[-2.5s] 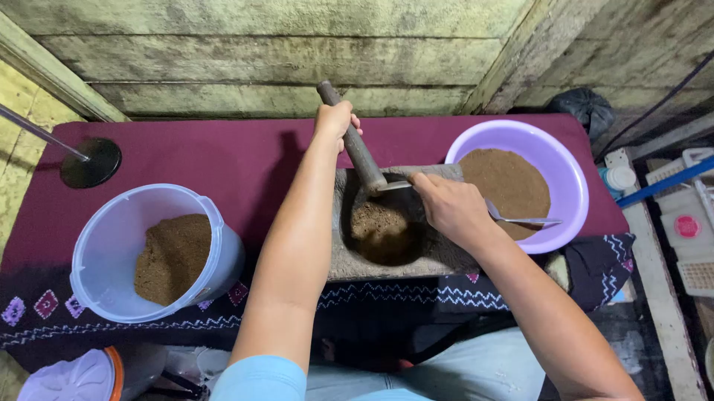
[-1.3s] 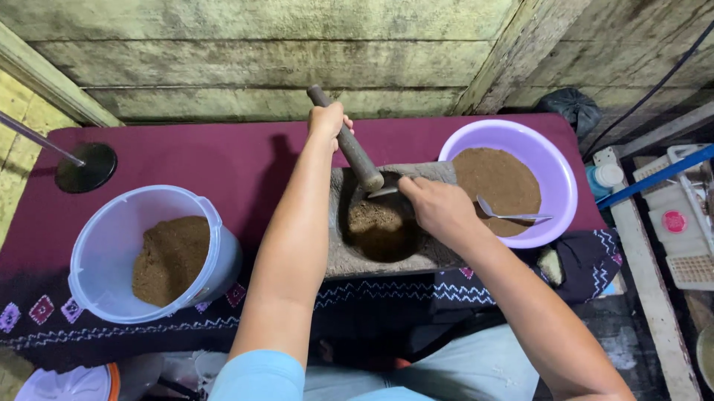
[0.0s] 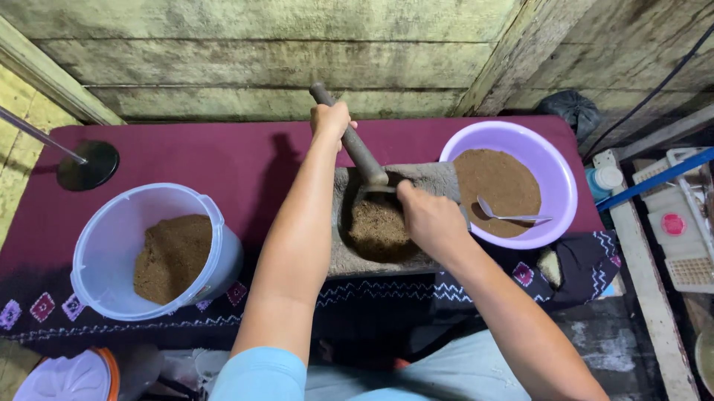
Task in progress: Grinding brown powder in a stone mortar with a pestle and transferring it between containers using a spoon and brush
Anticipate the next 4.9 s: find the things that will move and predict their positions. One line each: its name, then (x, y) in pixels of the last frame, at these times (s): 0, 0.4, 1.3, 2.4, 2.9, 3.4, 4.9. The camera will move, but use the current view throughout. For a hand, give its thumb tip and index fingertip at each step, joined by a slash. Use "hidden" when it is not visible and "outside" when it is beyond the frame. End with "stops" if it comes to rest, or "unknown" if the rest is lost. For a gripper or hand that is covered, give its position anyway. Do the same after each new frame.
metal spoon: (393, 190) (397, 189) (401, 187) (404, 184) (419, 197) (420, 179) (410, 188)
left hand: (344, 116)/(341, 117) (343, 114)/(345, 116) (341, 110)/(343, 116) (352, 100)/(335, 107) (355, 103)/(335, 99) (345, 104)/(321, 99) (346, 111)/(329, 112)
right hand: (408, 201)/(407, 201) (411, 200)/(408, 199) (420, 193)/(416, 195) (411, 193)/(411, 198) (420, 200)/(417, 190) (419, 183)/(421, 179) (428, 202)/(418, 192)

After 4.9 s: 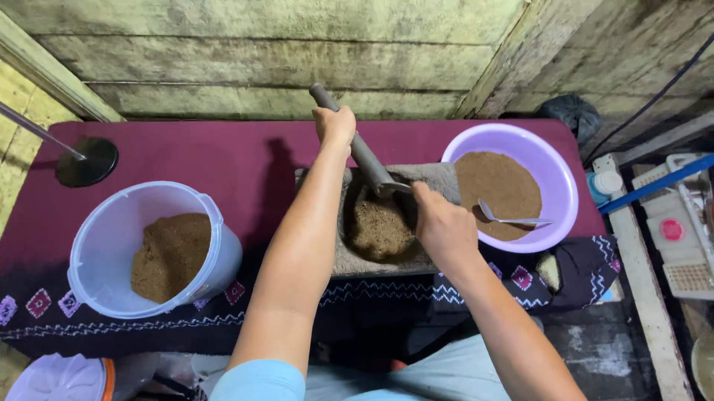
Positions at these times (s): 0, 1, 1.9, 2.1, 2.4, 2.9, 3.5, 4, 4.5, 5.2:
metal spoon: (409, 189) (429, 202) (440, 219) (438, 209) (439, 187) (428, 189) (429, 193) (419, 192) (414, 204) (427, 209)
left hand: (346, 111)/(328, 112) (358, 111)/(331, 100) (360, 110)/(331, 100) (359, 109)/(331, 99) (357, 106)/(329, 98) (359, 107)/(330, 98) (353, 109)/(335, 106) (348, 102)/(332, 104) (364, 104)/(339, 99) (350, 107)/(338, 109)
right hand: (427, 204)/(417, 193) (424, 203)/(430, 206) (442, 217)/(445, 217) (438, 210)/(440, 206) (438, 192)/(431, 190) (431, 197)/(425, 196) (432, 200)/(422, 188) (428, 203)/(416, 191) (422, 209)/(413, 207) (430, 213)/(425, 209)

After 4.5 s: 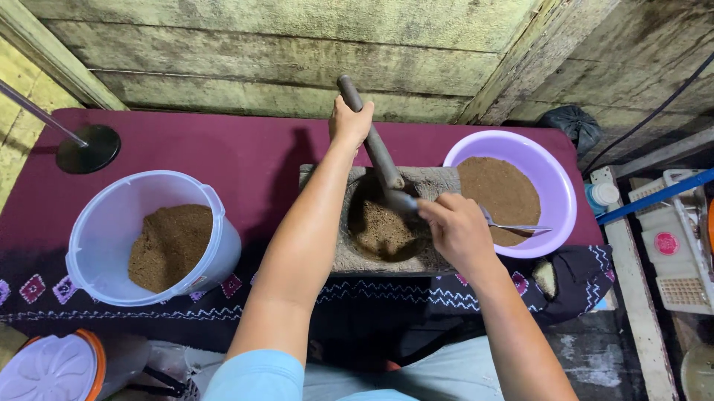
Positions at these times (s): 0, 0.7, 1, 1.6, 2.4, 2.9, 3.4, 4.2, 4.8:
dark cylindrical pestle: (371, 135) (364, 137) (360, 139) (343, 132) (336, 124) (355, 138) (362, 145) stops
metal spoon: (416, 206) (429, 212) (409, 220) (395, 227) stops
paintbrush with red-tipped handle: (546, 278) (546, 278) (546, 278) (546, 278) (568, 277) (581, 281) (670, 327) (443, 230) (443, 250)
left hand: (372, 105)/(348, 99) (358, 107)/(346, 108) (353, 101)/(342, 103) (348, 99)/(335, 101) (341, 85)/(336, 92) (351, 97)/(332, 97) (355, 112)/(355, 114) (357, 101)/(351, 109) (360, 102)/(354, 110)
right hand: (426, 211)/(417, 208) (434, 215)/(428, 211) (451, 215)/(434, 199) (571, 281)/(577, 270) (571, 261)/(596, 256) (586, 257)/(593, 253) (702, 323)/(707, 327) (444, 229)/(444, 224) (446, 250)/(446, 244)

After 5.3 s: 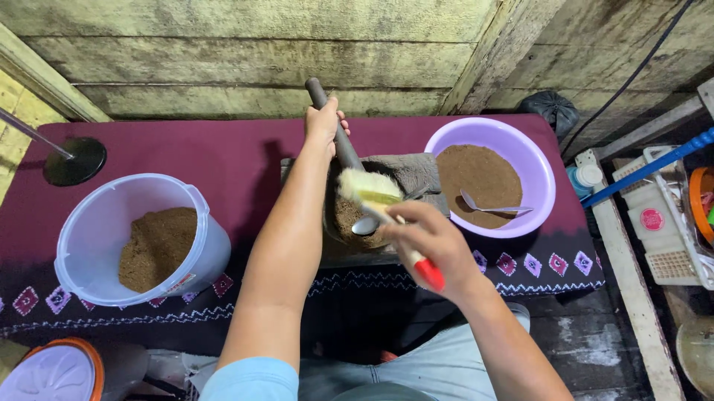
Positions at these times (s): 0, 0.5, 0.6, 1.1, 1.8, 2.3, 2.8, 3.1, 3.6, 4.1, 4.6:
paintbrush with red-tipped handle: (390, 221) (383, 228) (386, 237) (384, 238) (389, 229) (393, 217) (427, 189) (410, 196) (402, 205) (419, 202) (414, 201)
left hand: (336, 99)/(332, 107) (335, 101)/(332, 110) (335, 100)/(331, 109) (332, 101)/(329, 111) (338, 108)/(338, 108) (344, 109)/(329, 97) (343, 108)/(327, 98) (342, 107)/(320, 96) (341, 108)/(321, 103) (343, 108)/(331, 103) (339, 96)/(333, 108)
right hand: (390, 239)/(384, 232) (379, 254)/(376, 254) (384, 262)/(380, 261) (386, 265)/(378, 263) (389, 253)/(383, 253) (395, 230)/(388, 225) (428, 192)/(426, 180) (399, 201)/(397, 182) (398, 218)/(408, 221) (419, 220)/(417, 206) (411, 207)/(404, 193)

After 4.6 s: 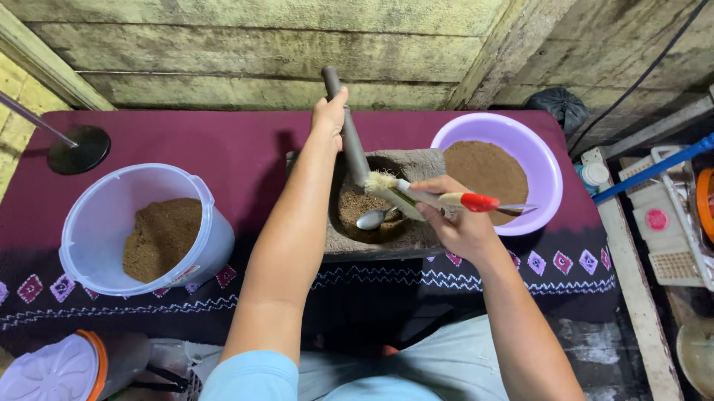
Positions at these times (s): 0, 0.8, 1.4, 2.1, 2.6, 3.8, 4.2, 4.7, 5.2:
dark cylindrical pestle: (347, 127) (343, 127) (342, 129) (341, 128) (340, 129) (330, 130) (326, 130) (326, 129) (310, 126)
paintbrush with red-tipped handle: (422, 197) (417, 198) (405, 221) (390, 217) (400, 226) (387, 223) (387, 225) (428, 209) (578, 267)
left hand: (347, 89)/(340, 101) (341, 86)/(339, 96) (337, 82)/(336, 99) (329, 80)/(341, 99) (337, 83)/(335, 95) (314, 89)/(328, 95) (323, 82)/(319, 95) (313, 80)/(312, 92) (302, 79)/(302, 92)
right hand: (419, 203)/(412, 189) (407, 195)/(400, 190) (403, 229)/(388, 224) (394, 229)/(369, 217) (401, 248)/(383, 219) (383, 225)/(373, 219) (386, 225)/(372, 217) (419, 213)/(419, 200) (586, 263)/(617, 251)

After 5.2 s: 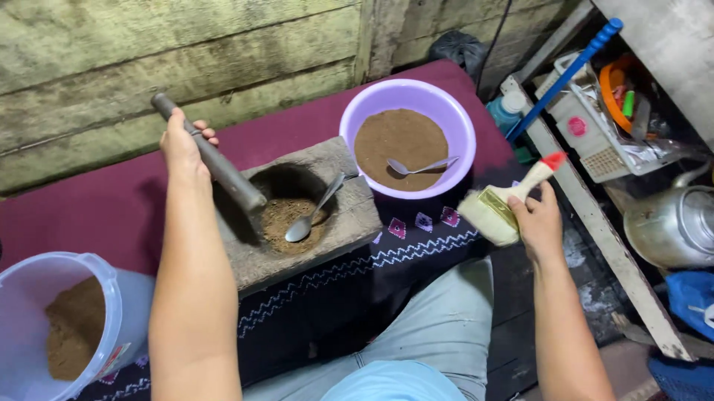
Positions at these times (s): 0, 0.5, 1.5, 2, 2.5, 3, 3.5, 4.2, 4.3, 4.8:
dark cylindrical pestle: (209, 153) (212, 151) (235, 292) (238, 281) (166, 287) (196, 269) (204, 262) (203, 266) (202, 266) hidden
paintbrush with red-tipped handle: (510, 200) (483, 194) stops
left hand: (178, 108)/(186, 120) (171, 104)/(186, 113) (200, 352)/(193, 331) (215, 348)/(211, 320) (187, 342)/(183, 334) (220, 295)/(208, 297) (232, 296)/(214, 297) (224, 296)/(202, 302) (226, 298)/(202, 304) (180, 227)/(178, 226)
right hand: (514, 196)/(537, 176) (430, 196)/(416, 183) (278, 215)/(281, 224) (286, 207)/(273, 196) (298, 200)/(284, 188) (299, 205)/(286, 197) (298, 206)/(284, 200) (295, 199)/(284, 197) (293, 200)/(283, 199) (305, 210)/(311, 204)

